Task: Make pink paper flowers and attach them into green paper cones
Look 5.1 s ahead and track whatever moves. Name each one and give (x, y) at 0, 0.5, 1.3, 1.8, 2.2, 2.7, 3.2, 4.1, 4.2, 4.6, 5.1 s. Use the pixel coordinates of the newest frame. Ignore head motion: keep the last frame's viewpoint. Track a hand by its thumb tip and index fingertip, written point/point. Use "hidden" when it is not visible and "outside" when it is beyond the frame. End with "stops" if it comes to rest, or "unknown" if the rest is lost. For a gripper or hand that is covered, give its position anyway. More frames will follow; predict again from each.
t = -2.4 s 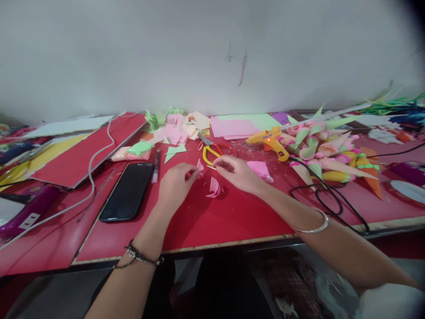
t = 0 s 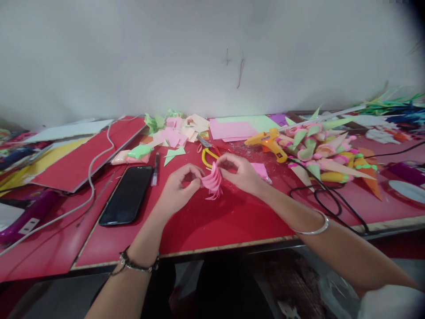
pink fringed paper flower piece: (214, 193) (214, 193) (213, 186) (212, 196) (210, 189) (212, 187) (205, 179) (197, 167) (196, 167) (194, 165) (191, 169)
pink curled paper petal piece: (212, 178) (208, 172) (221, 159) (217, 171) (217, 172) (217, 169) (218, 168) (222, 178) stops
yellow hot glue gun: (268, 142) (268, 142) (268, 142) (268, 142) (268, 142) (268, 142) (268, 142) (269, 138) (269, 137) (268, 136) (245, 128)
left hand: (199, 179)/(200, 181) (200, 177)/(200, 180) (214, 195)/(208, 194) (202, 190)/(207, 192) (208, 196)/(210, 196) (212, 191)/(208, 189) (199, 187)/(202, 187) (191, 179)/(191, 179) (190, 178)/(189, 178) (187, 176)/(187, 177) (172, 178)/(179, 180)
right hand: (219, 170)/(217, 168) (218, 171)/(215, 170) (225, 161)/(224, 161) (220, 168)/(219, 168) (221, 170)/(220, 169) (222, 170)/(220, 167) (223, 170)/(221, 167) (278, 140)/(281, 137) unknown

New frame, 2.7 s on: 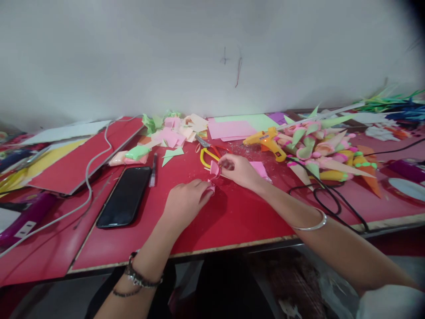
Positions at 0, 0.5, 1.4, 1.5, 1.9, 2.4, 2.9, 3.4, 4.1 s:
pink fringed paper flower piece: (210, 188) (203, 179) (194, 169) (193, 168) (192, 167) (188, 170) (200, 178) stops
pink curled paper petal piece: (214, 169) (216, 168) (219, 177) stops
yellow hot glue gun: (267, 140) (267, 140) (267, 137) (267, 136) (266, 135) (242, 127) (223, 152) stops
left hand: (210, 192)/(207, 189) (197, 187)/(200, 187) (188, 180)/(189, 179) (187, 179)/(187, 179) (184, 177)/(184, 178) (169, 179)/(177, 181) (180, 184)/(188, 187) stops
right hand: (220, 170)/(218, 167) (222, 170)/(219, 167) (276, 139)/(279, 135) unknown

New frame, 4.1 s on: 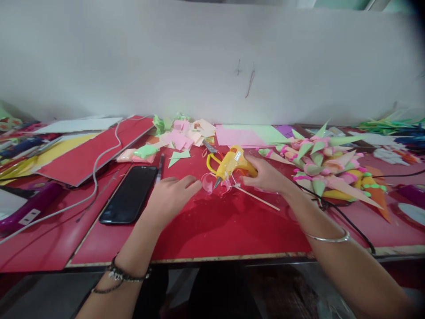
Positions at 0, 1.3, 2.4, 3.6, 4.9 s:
pink fringed paper flower piece: (208, 183) (210, 189) (210, 186) (215, 194) (212, 191)
yellow hot glue gun: (232, 162) (230, 167) (230, 164) (243, 152) (237, 159)
left hand: (189, 186)/(193, 189) (189, 186)/(196, 188) (189, 185)/(196, 188) (198, 191)/(203, 195) (195, 188)/(199, 189)
right hand: (242, 178)/(241, 171) (239, 181)/(240, 176) (240, 177)/(239, 172) (242, 167)/(248, 159) (246, 171)/(247, 166)

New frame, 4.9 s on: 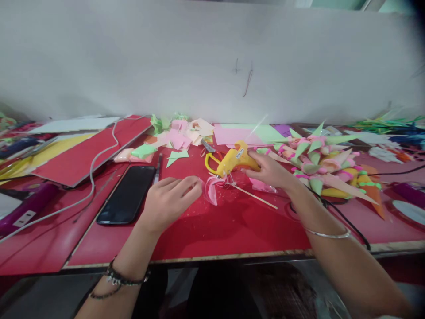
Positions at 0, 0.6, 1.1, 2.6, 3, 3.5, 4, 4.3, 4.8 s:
pink fringed paper flower piece: (211, 191) (206, 184) (202, 187) (198, 197) (197, 198) (198, 199) (199, 199) stops
yellow hot glue gun: (235, 159) (261, 144) (261, 149) stops
left hand: (194, 187)/(197, 188) (193, 190)/(191, 192) (190, 194)/(191, 194) (186, 202)/(189, 205) (185, 204)/(188, 208) (187, 203)/(190, 206) (186, 199)/(188, 200) (191, 197)/(190, 198) (195, 203)/(193, 203)
right hand: (245, 170)/(245, 166) (265, 155)/(268, 148) (261, 159)/(271, 157) (215, 193)/(214, 196) (211, 196)/(214, 199) (207, 199)/(215, 199) (217, 190)/(210, 182) (212, 196)/(211, 194) (211, 195)/(209, 193)

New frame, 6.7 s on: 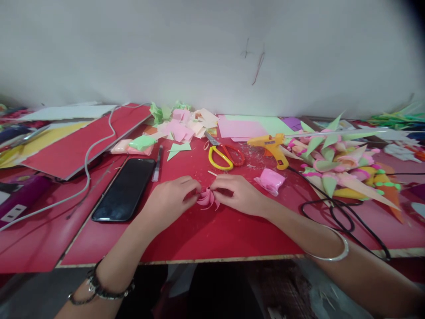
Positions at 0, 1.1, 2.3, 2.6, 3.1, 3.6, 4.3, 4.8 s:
pink fringed paper flower piece: (207, 198) (210, 199) (210, 201) (210, 201) (211, 188) stops
left hand: (199, 194)/(197, 195) (204, 196)/(198, 201) (203, 195)/(199, 199) (203, 195)/(199, 200) (205, 194)/(205, 184) (209, 194)/(207, 181) (206, 191)/(206, 190) (207, 193)/(206, 192)
right hand: (214, 193)/(212, 197) (214, 195)/(214, 199) (215, 196)/(215, 201) (215, 196)/(214, 201) (220, 190)/(220, 192) stops

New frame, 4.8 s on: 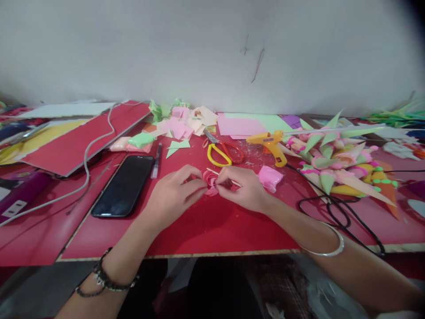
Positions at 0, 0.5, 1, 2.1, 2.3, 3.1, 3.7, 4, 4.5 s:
pink fringed paper flower piece: (210, 183) (210, 182) (210, 186) (211, 191) stops
left hand: (205, 189)/(204, 188) (204, 189)/(203, 190) (206, 191)/(202, 191) (205, 192)/(203, 192) (205, 192)/(202, 192) (206, 192)/(203, 193) (207, 193)/(203, 194) (206, 193)/(202, 193) (205, 193)/(199, 195)
right hand: (219, 187)/(220, 190) (218, 186)/(219, 191) (217, 188)/(218, 192) (216, 189)/(210, 193) (216, 190)/(211, 194) (216, 191)/(213, 197) (217, 190)/(213, 193) (216, 189)/(210, 190) (214, 192)/(208, 193)

